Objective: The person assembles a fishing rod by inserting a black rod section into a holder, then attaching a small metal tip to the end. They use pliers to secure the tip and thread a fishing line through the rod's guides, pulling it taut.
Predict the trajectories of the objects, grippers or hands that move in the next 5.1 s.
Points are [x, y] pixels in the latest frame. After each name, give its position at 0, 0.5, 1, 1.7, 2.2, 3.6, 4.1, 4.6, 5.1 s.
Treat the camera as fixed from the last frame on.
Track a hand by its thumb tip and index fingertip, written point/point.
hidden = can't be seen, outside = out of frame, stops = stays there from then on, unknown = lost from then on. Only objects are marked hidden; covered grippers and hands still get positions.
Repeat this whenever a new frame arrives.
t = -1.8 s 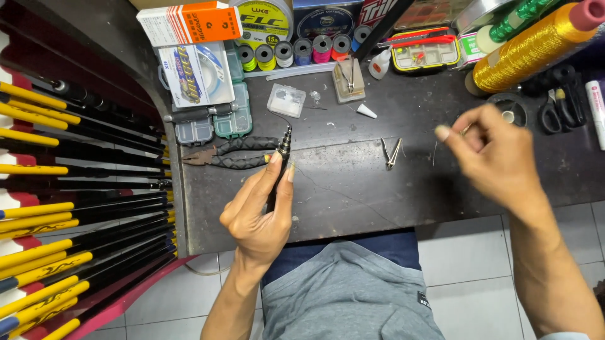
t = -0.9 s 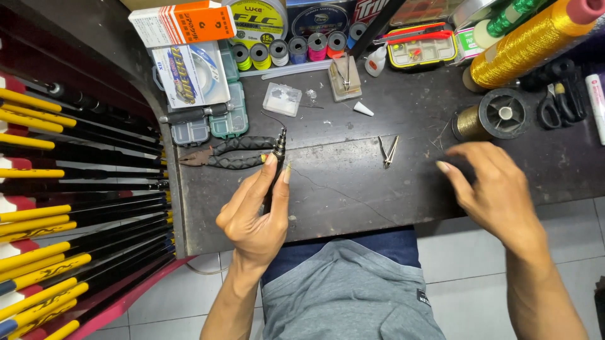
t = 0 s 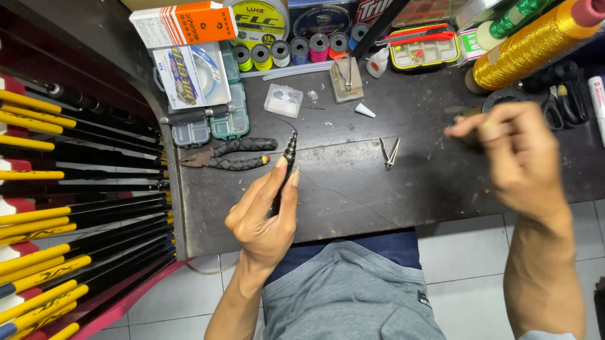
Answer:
black telescopic fishing rod: [285, 174] [297, 165] [298, 137] [317, 111] [329, 106] [321, 124] [329, 124] [341, 129] [337, 135]
thin gold thread: [441, 144] [444, 155] [377, 71] [368, 61] [370, 72] [338, 129] [347, 113] hidden hidden
left hand: [295, 176]/[281, 164] [308, 168]/[295, 154] [308, 143]/[295, 126] [329, 122]/[314, 97] [336, 116]/[325, 94] [336, 149]/[321, 116] [333, 138]/[324, 116] [340, 138]/[338, 121] [331, 145]/[339, 126]
right hand: [484, 126]/[485, 127] [441, 97]/[427, 51] [402, 80]/[394, 56] [389, 63]/[392, 52] [393, 83]/[398, 88] [356, 132]/[358, 141] [362, 106]/[365, 105] [338, 96]/[347, 90] [330, 101]/[336, 100]

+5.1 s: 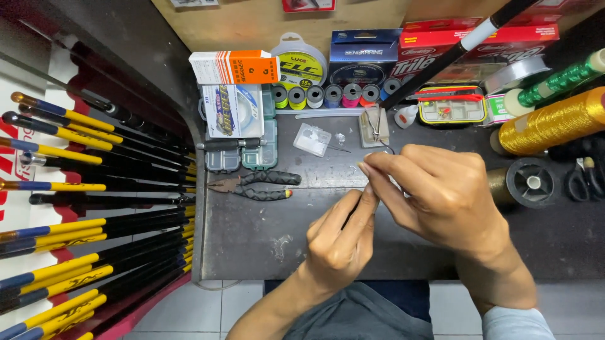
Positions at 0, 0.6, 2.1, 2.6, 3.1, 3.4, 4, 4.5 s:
black telescopic fishing rod: [369, 194] [371, 198] [366, 224] [360, 227] [360, 236] [358, 240] [357, 246] [368, 247]
thin gold thread: hidden hidden hidden [379, 239] [389, 237] [393, 237] [387, 242] hidden
left hand: [362, 200]/[373, 187] [366, 202]/[370, 190] [361, 236]/[361, 220] [364, 236]/[358, 225] [364, 251]/[356, 234] [357, 259]/[356, 226] [374, 263]/[350, 245] [367, 262]/[372, 252]
right hand: [368, 164]/[373, 164] [374, 151]/[377, 155] [398, 250]/[368, 209] [402, 257]/[391, 253] [414, 246]/[408, 244] [424, 244]/[417, 245] [418, 265]/[402, 247] [415, 254]/[392, 231]

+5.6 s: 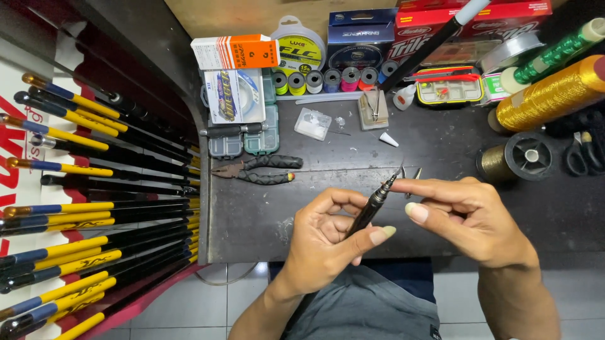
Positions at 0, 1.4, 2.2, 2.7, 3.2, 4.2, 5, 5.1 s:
black telescopic fishing rod: [367, 214] [367, 212] [370, 208] [369, 213] [371, 216] [347, 209] stops
left hand: [381, 230]/[369, 211] [373, 217]/[365, 198] [371, 218]/[369, 201] [368, 222]/[367, 207] [369, 224]/[369, 211] [349, 212]/[346, 201] stops
right hand: [414, 211]/[394, 188] [413, 206]/[395, 186] [407, 207]/[403, 206] [414, 200]/[401, 170] [396, 179]/[402, 181] [443, 236]/[439, 235] [437, 254]/[430, 253] [438, 250]/[430, 250]

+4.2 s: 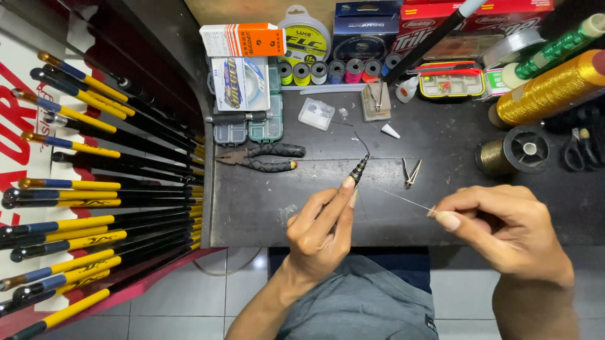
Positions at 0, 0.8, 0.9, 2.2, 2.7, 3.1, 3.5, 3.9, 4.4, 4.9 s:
thin gold thread: [397, 196] [391, 206] [392, 205] [369, 193] [402, 201] [406, 211] [408, 214] [409, 202] [412, 198] [415, 199]
left hand: [351, 194]/[349, 181] [350, 196]/[346, 182] [351, 196]/[347, 182] [352, 199]/[349, 182] [351, 201]/[346, 185] [351, 199]/[346, 182] [351, 199]/[346, 182] [353, 206]/[347, 183] [341, 201]/[338, 164] [357, 206]/[346, 204]
right hand: [441, 218]/[438, 217] [435, 234]/[428, 235] [436, 232]/[428, 232] [399, 209]/[378, 204] [463, 216]/[456, 219] [470, 240]/[470, 233] [476, 245]/[478, 237] [471, 216]/[470, 215] [482, 215]/[483, 210] [479, 214]/[482, 207]

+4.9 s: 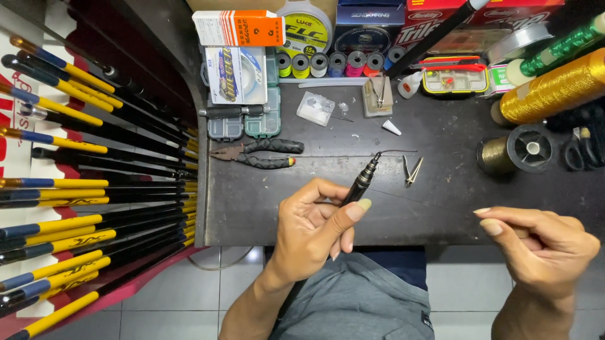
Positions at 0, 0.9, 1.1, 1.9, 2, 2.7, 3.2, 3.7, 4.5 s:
black telescopic fishing rod: [354, 194] [359, 200] [363, 200] [366, 199] [368, 199] [354, 204] [358, 206] [362, 202] [367, 198]
left hand: [362, 210]/[350, 207] [367, 216]/[360, 211] [365, 216]/[367, 208] [371, 209]/[365, 192] [370, 209]/[366, 192] [357, 211]/[353, 197] [360, 213]/[359, 199] [359, 211]/[360, 198] [363, 204]/[366, 195]
right hand: [484, 217]/[488, 209] [477, 214]/[481, 207] [474, 215]/[477, 209] [468, 214]/[471, 210] [468, 214]/[471, 209] [431, 207]/[411, 180] [383, 212]/[379, 210] [401, 190]/[339, 186] [408, 189]/[399, 190]

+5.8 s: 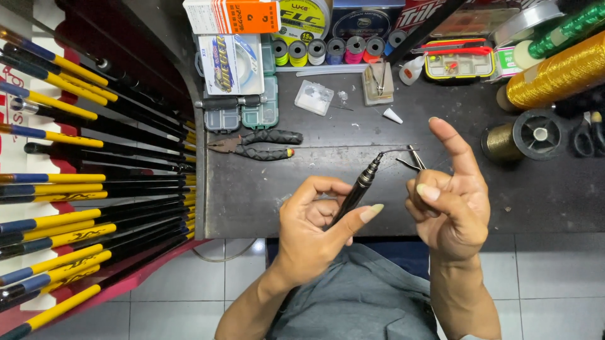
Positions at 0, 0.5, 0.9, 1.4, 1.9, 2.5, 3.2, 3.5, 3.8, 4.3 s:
black telescopic fishing rod: [353, 199] [362, 194] [363, 193] [367, 201] [368, 199] [370, 195] [373, 200] [376, 196] [381, 188] [357, 187]
left hand: [372, 214]/[350, 193] [364, 207]/[366, 198] [364, 207]/[368, 198] [381, 216]/[368, 198] [380, 215]/[368, 197] [384, 212]/[368, 199] [389, 211]/[382, 185] [386, 201]/[374, 180] [379, 196]/[380, 180] [358, 196]/[356, 180]
right hand: [427, 189]/[436, 122] [427, 190]/[435, 124] [431, 189]/[439, 124] [425, 191]/[434, 128] [424, 188]/[437, 124] [422, 186]/[435, 126] [419, 186]/[430, 126] [417, 185]/[429, 126] [411, 179]/[421, 127] [476, 162]/[460, 165]

